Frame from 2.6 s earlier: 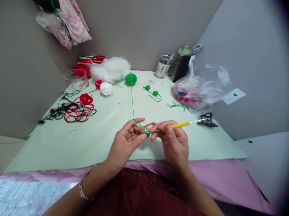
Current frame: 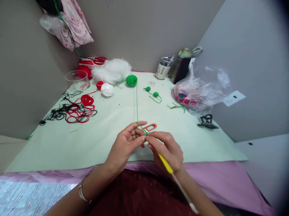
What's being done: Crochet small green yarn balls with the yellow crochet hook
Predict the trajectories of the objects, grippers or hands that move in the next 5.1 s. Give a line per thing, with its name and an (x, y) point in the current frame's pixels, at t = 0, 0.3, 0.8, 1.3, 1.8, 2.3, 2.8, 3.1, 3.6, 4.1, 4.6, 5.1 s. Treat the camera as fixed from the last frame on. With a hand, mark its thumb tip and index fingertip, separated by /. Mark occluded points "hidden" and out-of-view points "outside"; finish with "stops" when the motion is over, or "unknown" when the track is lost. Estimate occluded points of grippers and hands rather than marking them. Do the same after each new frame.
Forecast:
yellow crochet hook: (166, 164) (184, 139) (185, 139) (178, 129) (183, 157) (181, 146) (177, 132) (184, 137) (178, 137) (184, 136) (183, 138) (178, 144)
left hand: (150, 135)/(148, 124) (148, 131)/(148, 123) (148, 130)/(148, 124) (149, 134)/(149, 124) (149, 134)/(148, 125) (151, 135)/(148, 124) (150, 133)/(147, 123) (148, 132)/(145, 124) (152, 135)/(150, 126) (148, 132)/(145, 132) (150, 133)/(146, 133) (151, 135)/(148, 122)
right hand: (150, 144)/(142, 138) (162, 135)/(154, 133) (162, 134)/(155, 132) (166, 128)/(158, 131) (159, 144)/(150, 141) (158, 138)/(151, 136) (162, 130)/(154, 131) (166, 133)/(156, 132) (161, 131)/(152, 131) (168, 132)/(159, 132) (163, 133)/(155, 133) (157, 137)/(150, 136)

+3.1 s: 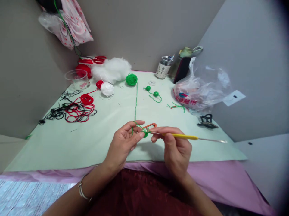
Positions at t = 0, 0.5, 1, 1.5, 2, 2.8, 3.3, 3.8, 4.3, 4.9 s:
yellow crochet hook: (184, 137) (178, 136) (184, 135) (183, 137) (179, 143) (183, 137) (166, 158) (182, 139) (172, 147) (177, 131)
left hand: (148, 131)/(145, 123) (152, 134)/(150, 126) (148, 132)/(145, 131) (150, 133)/(146, 132) (151, 135)/(148, 121) (148, 133)/(144, 119) (150, 132)/(146, 122) (147, 130)/(143, 121) (152, 133)/(149, 121) (152, 133)/(150, 123)
right hand: (166, 133)/(156, 131) (161, 130)/(152, 131) (168, 131)/(159, 131) (164, 133)/(155, 132) (157, 137)/(150, 135) (165, 134)/(157, 135) (153, 140)/(146, 135) (162, 134)/(154, 133) (152, 136)/(146, 132) (161, 129)/(154, 130)

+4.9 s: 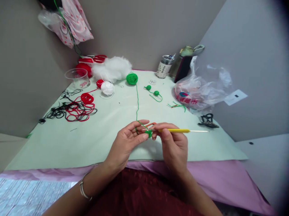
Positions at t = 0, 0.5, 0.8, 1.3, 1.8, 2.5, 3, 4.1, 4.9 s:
yellow crochet hook: (178, 131) (184, 144) (160, 162) (177, 145) (175, 130) (169, 144) (172, 136) (181, 133) (180, 132)
small green crochet piece: (149, 134) (146, 135) (147, 133) (146, 132) (147, 135) (147, 134) (147, 133) (142, 136) (138, 135)
left hand: (152, 133)/(150, 122) (149, 134)/(147, 123) (150, 132)/(149, 121) (152, 133)/(148, 117) (154, 136)/(151, 122) (150, 129)/(147, 116) (150, 132)/(147, 119) (145, 130)/(142, 120) (142, 130)/(140, 119)
right hand: (162, 129)/(154, 129) (161, 139)/(151, 136) (152, 141)/(144, 136) (157, 136)/(151, 134) (162, 128)/(155, 130) (154, 133)/(147, 130) (150, 132)/(147, 131) (154, 127)/(151, 128) (157, 127)/(149, 131)

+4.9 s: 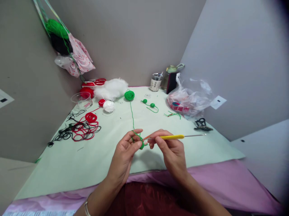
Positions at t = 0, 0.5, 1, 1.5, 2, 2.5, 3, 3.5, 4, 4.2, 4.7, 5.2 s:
yellow crochet hook: (173, 137) (175, 138) (173, 139) (156, 170) (167, 140) (168, 143) (166, 145) (165, 146) (166, 146) (165, 142) (164, 147) (162, 152)
small green crochet piece: (142, 145) (142, 145) (143, 147) (142, 144) (145, 145) (150, 144) (149, 144) (146, 143) (148, 142) (149, 141) (145, 143) (143, 144)
left hand: (144, 140)/(142, 131) (144, 140)/(141, 130) (145, 142)/(141, 130) (145, 142)/(140, 128) (148, 146)/(140, 129) (146, 142)/(144, 133) (145, 144)/(144, 147) (146, 145)/(144, 149) (139, 139)/(139, 146) (141, 140)/(141, 140) (143, 140)/(141, 143) (141, 138)/(140, 144)
right hand: (156, 136)/(150, 140) (157, 137)/(152, 141) (155, 139)/(150, 143) (147, 149)/(139, 146) (148, 139)/(143, 139) (149, 141)/(149, 141) (148, 142)/(149, 140) (147, 142)/(148, 140) (147, 142)/(150, 140) (149, 141)/(151, 139) (145, 144)/(148, 142) (143, 146)/(147, 146)

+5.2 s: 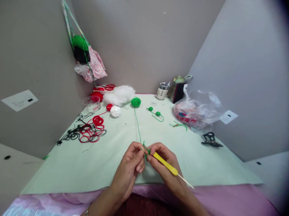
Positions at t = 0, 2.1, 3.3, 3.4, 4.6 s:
yellow crochet hook: (167, 164) (145, 131) hidden hidden (132, 143)
small green crochet piece: (147, 154) (143, 136) (142, 127) (142, 128) (144, 128)
left hand: (146, 148)/(144, 153) (151, 132)/(145, 130) (144, 123)/(138, 128) (145, 125)/(139, 127) (148, 127)/(144, 127)

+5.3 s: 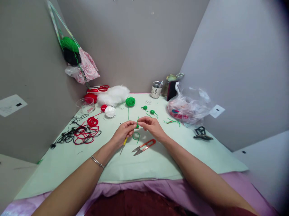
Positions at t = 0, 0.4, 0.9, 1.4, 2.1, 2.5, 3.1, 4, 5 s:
yellow crochet hook: (125, 142) (124, 146) (129, 139) (127, 138) (131, 140) (131, 141) (132, 140) (130, 141) hidden
small green crochet piece: (137, 126) (137, 128) (136, 127) (136, 126) (135, 129) (137, 128) (137, 128) (137, 129) (136, 132)
left hand: (139, 125)/(137, 126) (139, 125)/(136, 127) (135, 127)/(133, 124) (135, 125)/(134, 121) (135, 127)/(135, 122) (139, 130)/(136, 128) (138, 126)/(139, 130) (138, 128)/(137, 128) (135, 129)/(137, 131)
right hand: (138, 121)/(138, 122) (137, 123)/(139, 126) (138, 124)/(139, 125) (138, 124)/(141, 124) (136, 128)/(138, 128) (139, 124)/(141, 125) (136, 130)/(134, 131) (136, 125)/(137, 128) (136, 128)/(136, 130)

